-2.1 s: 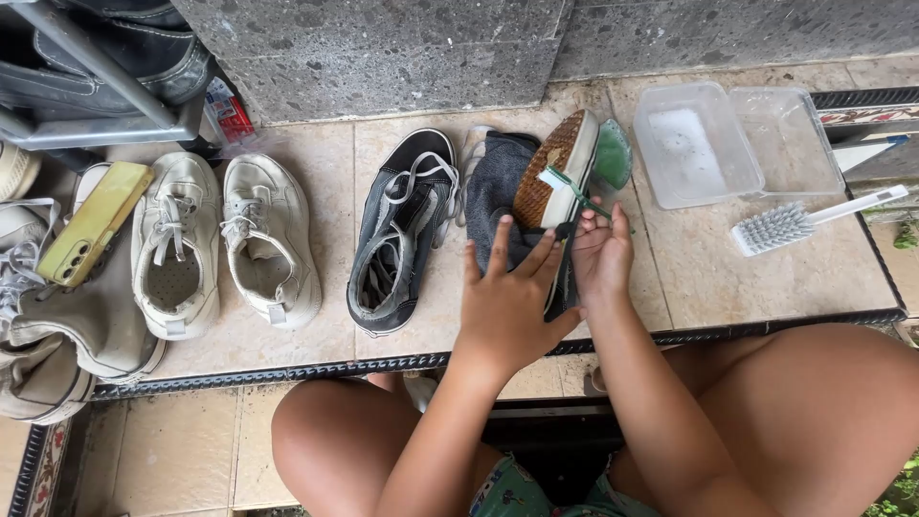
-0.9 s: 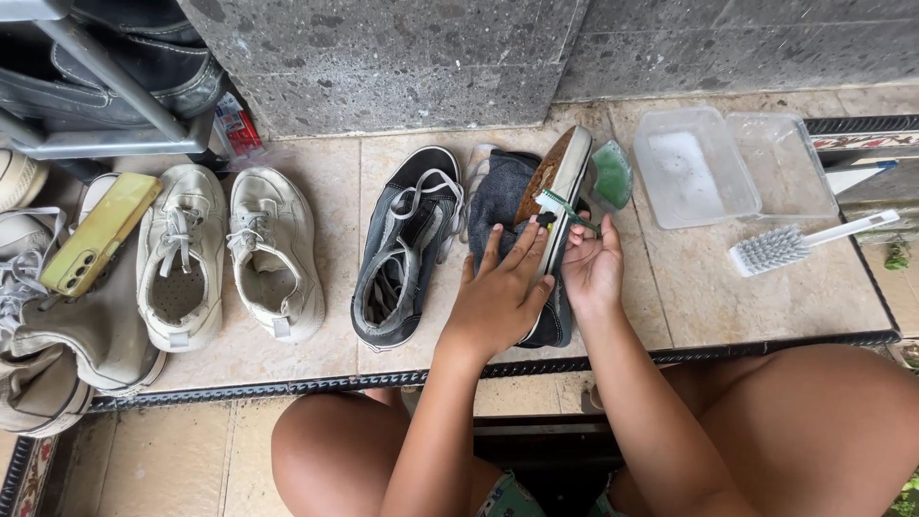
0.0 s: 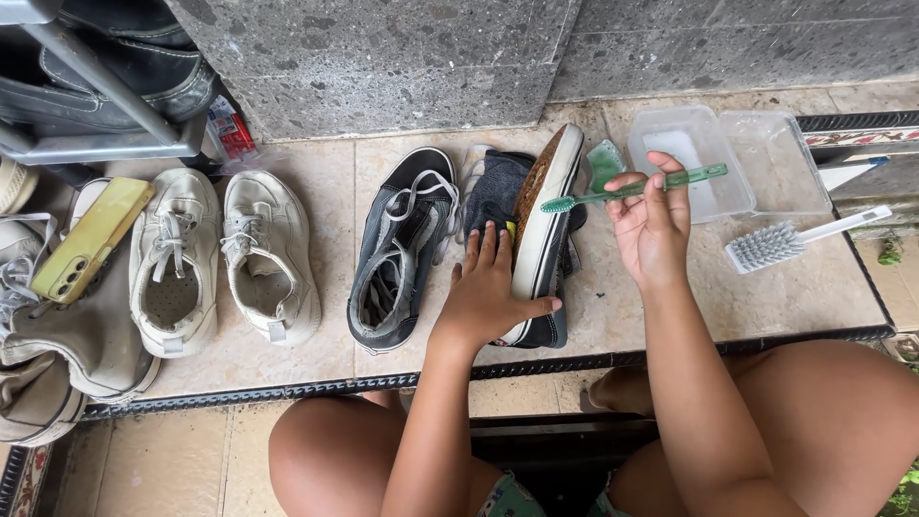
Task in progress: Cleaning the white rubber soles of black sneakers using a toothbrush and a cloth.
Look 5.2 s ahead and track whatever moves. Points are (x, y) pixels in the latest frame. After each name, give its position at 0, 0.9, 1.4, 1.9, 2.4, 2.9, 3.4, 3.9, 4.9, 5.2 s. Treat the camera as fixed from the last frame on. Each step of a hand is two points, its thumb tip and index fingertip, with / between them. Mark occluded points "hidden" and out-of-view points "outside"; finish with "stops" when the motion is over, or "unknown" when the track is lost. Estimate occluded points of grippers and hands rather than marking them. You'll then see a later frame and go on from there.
green toothbrush: (635, 188) (657, 145) (590, 177) (642, 137) (630, 140) (612, 147) (631, 147) (613, 165) (610, 189) (581, 224)
left hand: (559, 308)/(504, 234) (554, 306)/(503, 236) (557, 308)/(505, 239) (554, 305)/(503, 238) (544, 301)/(499, 238) (545, 301)/(497, 242) (544, 303)/(496, 244) (541, 301)/(494, 243) (547, 296)/(495, 246) (550, 297)/(498, 245)
right hand: (659, 174)/(655, 155) (649, 133)/(670, 131) (574, 178)/(595, 156) (639, 123)/(660, 125) (629, 124)/(646, 129) (607, 131)/(625, 136) (630, 129)/(649, 140) (610, 148)/(628, 153) (611, 174)/(628, 177) (570, 209)/(591, 208)

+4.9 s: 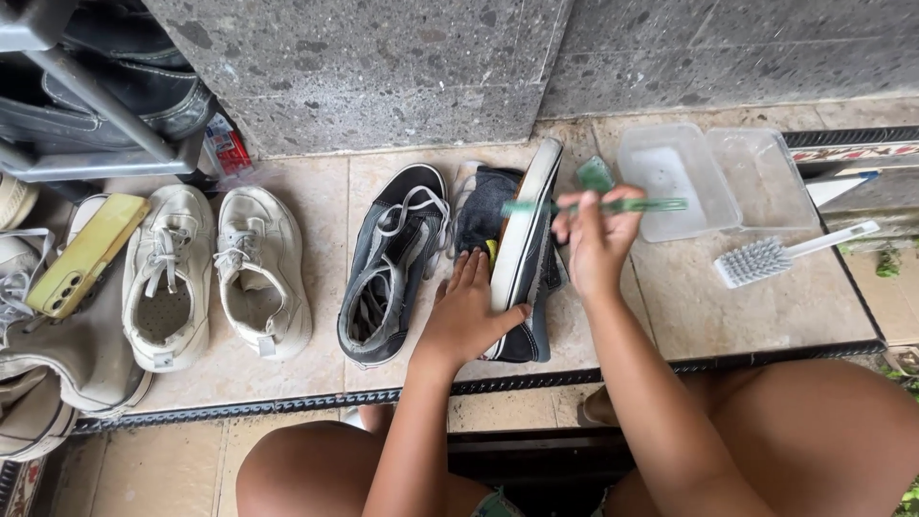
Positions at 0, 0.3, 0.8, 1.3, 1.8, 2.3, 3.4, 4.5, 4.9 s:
black sneaker with white sole: (526, 248) (526, 251) (525, 252) (516, 253) (528, 259) (551, 284) (540, 265) (523, 256) (513, 236)
green toothbrush: (596, 207) (568, 241) (621, 225) (605, 238) (590, 265) (584, 263) (564, 255) (558, 244) (638, 228)
dark gray and yellow cloth: (485, 213) (485, 213) (485, 213) (481, 242) (483, 292) (502, 241) (492, 244) (492, 312) (541, 246)
left hand: (533, 313)/(485, 261) (536, 313)/(487, 261) (539, 322)/(466, 248) (523, 311)/(460, 271) (467, 268)/(467, 255) (565, 285)/(550, 239) (480, 155)/(489, 155) (494, 268)/(473, 292) (575, 273)/(532, 234)
right hand: (597, 192)/(613, 195) (557, 226)/(578, 226) (631, 212)/(640, 216) (588, 254)/(575, 246) (564, 255)/(561, 247) (552, 260)/(534, 236) (562, 261)/(550, 247) (548, 257)/(546, 240) (619, 199)/(598, 212)

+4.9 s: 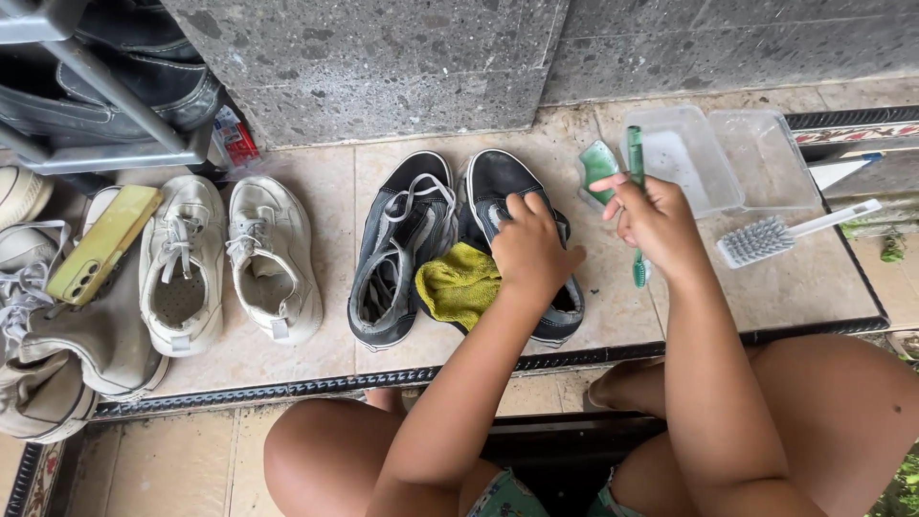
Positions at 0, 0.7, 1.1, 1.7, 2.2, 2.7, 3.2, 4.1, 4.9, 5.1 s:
black sneaker with white sole: (514, 218) (515, 258) (501, 259) stops
green toothbrush: (636, 205) (682, 214) (606, 251) (584, 273) (589, 270) (590, 267) (575, 308) (601, 341) (591, 337) (601, 301)
left hand: (576, 253)/(532, 216) (484, 265)/(485, 230) (469, 264)/(474, 234) stops
right hand: (617, 177)/(597, 191) (721, 188)/(676, 183) (623, 230)/(607, 240) (592, 248)/(581, 266) (601, 248)/(590, 257) (600, 248)/(585, 259) (571, 281)/(564, 309) (575, 359)/(572, 357) (564, 363)/(560, 343) (600, 296)/(577, 301)

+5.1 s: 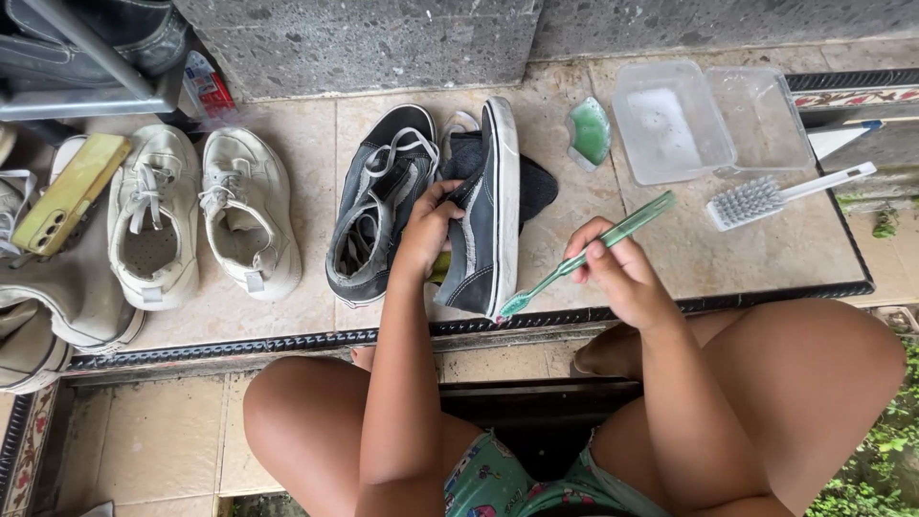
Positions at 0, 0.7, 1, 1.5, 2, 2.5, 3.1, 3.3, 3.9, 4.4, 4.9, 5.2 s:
green toothbrush: (587, 254) (579, 153) (582, 106) (586, 104) (577, 106) (588, 144) (579, 178) (572, 198) (564, 242) (700, 125) (694, 136) (690, 138)
right hand: (585, 248)/(563, 254) (605, 135)/(581, 144) (602, 90)/(582, 100) (604, 88)/(590, 96) (595, 89)/(578, 98) (609, 128)/(589, 135) (598, 167)/(583, 171) (587, 181)/(582, 187) (566, 229)/(558, 238) (694, 126)/(696, 119) (685, 142)/(689, 129) (684, 141)/(690, 135)

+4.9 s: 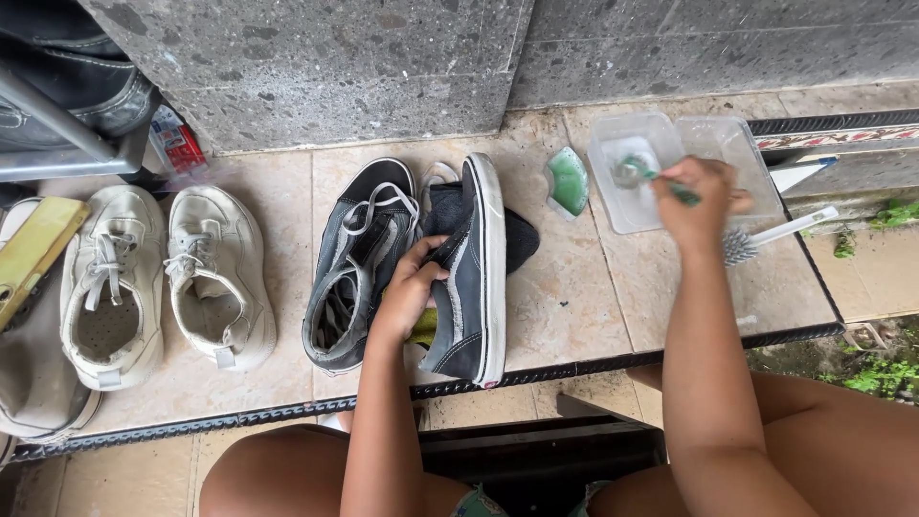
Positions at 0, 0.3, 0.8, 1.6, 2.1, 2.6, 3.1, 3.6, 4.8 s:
green toothbrush: (663, 184) (660, 189) (692, 176) (715, 210) (596, 230) (572, 259) stops
right hand: (655, 189)/(658, 177) (654, 191)/(660, 186) (690, 175)/(690, 174) (724, 221)/(728, 219) (630, 226)/(629, 229) (608, 228)/(588, 248) (608, 230)/(586, 248) (625, 234)/(591, 245) (603, 232)/(590, 247)

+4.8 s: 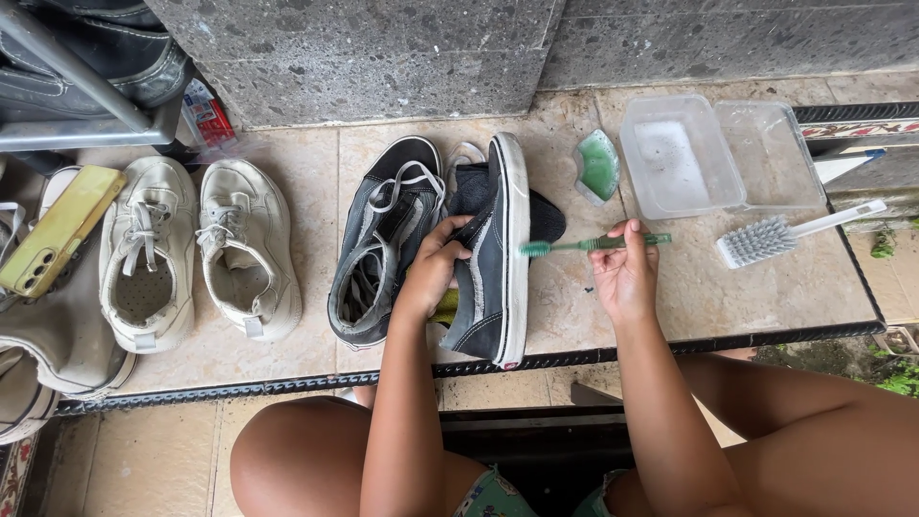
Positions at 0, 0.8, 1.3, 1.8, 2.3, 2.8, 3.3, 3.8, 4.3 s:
green toothbrush: (596, 244) (596, 253) (591, 237) (583, 261) (572, 288) (585, 265) (589, 279) (593, 308) (593, 300)
right hand: (633, 222)/(619, 237) (638, 220)/(616, 246) (637, 219)/(609, 234) (620, 221)/(596, 245) (590, 241)/(579, 268) (616, 228)/(597, 251) (616, 236)/(600, 264) (609, 265)/(595, 296) (619, 259)/(597, 289)

